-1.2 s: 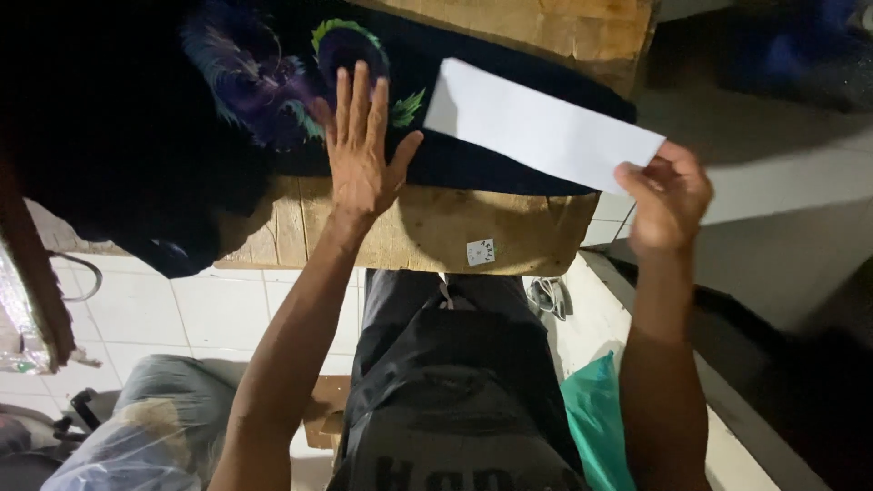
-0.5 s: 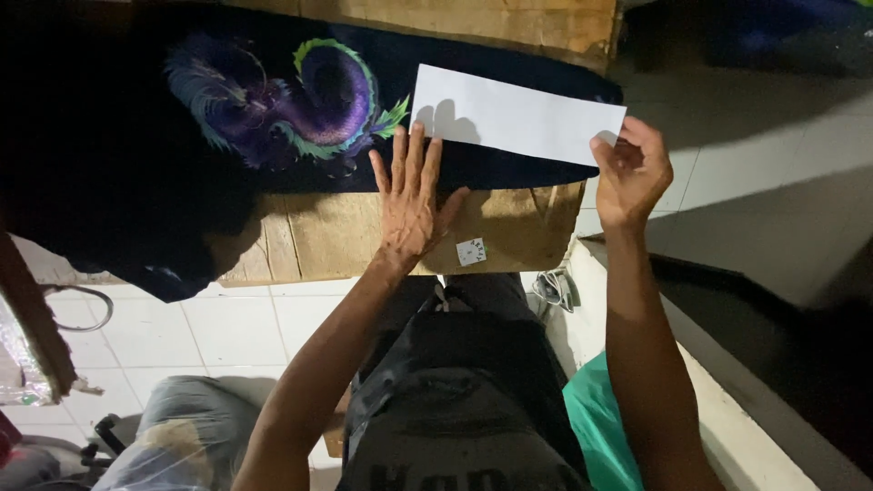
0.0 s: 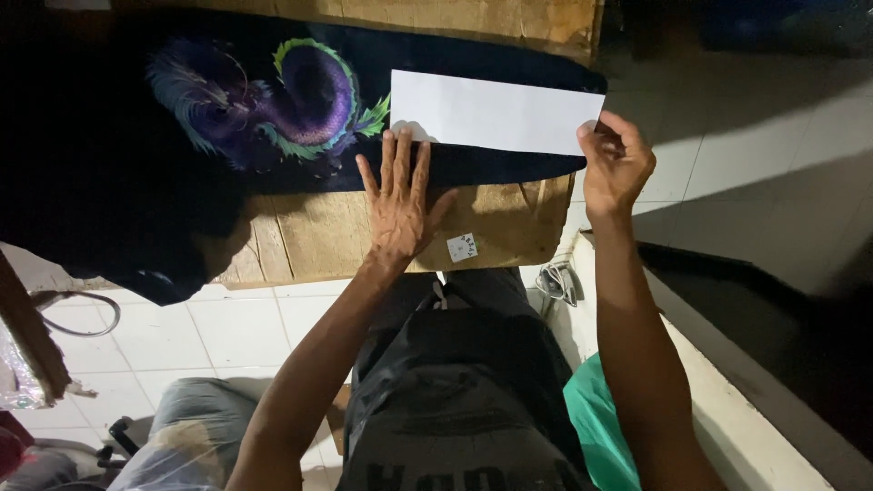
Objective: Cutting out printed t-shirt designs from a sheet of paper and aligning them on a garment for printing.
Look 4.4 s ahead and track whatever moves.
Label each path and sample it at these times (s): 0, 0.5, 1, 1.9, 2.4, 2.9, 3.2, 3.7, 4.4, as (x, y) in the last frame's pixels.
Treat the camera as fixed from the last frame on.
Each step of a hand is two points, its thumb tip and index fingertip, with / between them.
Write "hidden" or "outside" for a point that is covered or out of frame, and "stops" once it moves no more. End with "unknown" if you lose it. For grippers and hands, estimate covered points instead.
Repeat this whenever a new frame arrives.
left hand: (457, 191)/(428, 140) (457, 191)/(426, 143) (457, 191)/(425, 144) (453, 192)/(418, 145) (450, 191)/(413, 147) (315, 163)/(252, 130) (300, 168)/(231, 139) (187, 231)/(126, 234) (343, 279)/(306, 272)
right hand: (575, 127)/(601, 113) (586, 131)/(606, 116) (590, 129)/(608, 116) (588, 128)/(604, 118) (593, 128)/(608, 119) (586, 132)/(603, 121) (594, 141)/(622, 127) (553, 179)/(583, 155) (516, 209)/(528, 185)

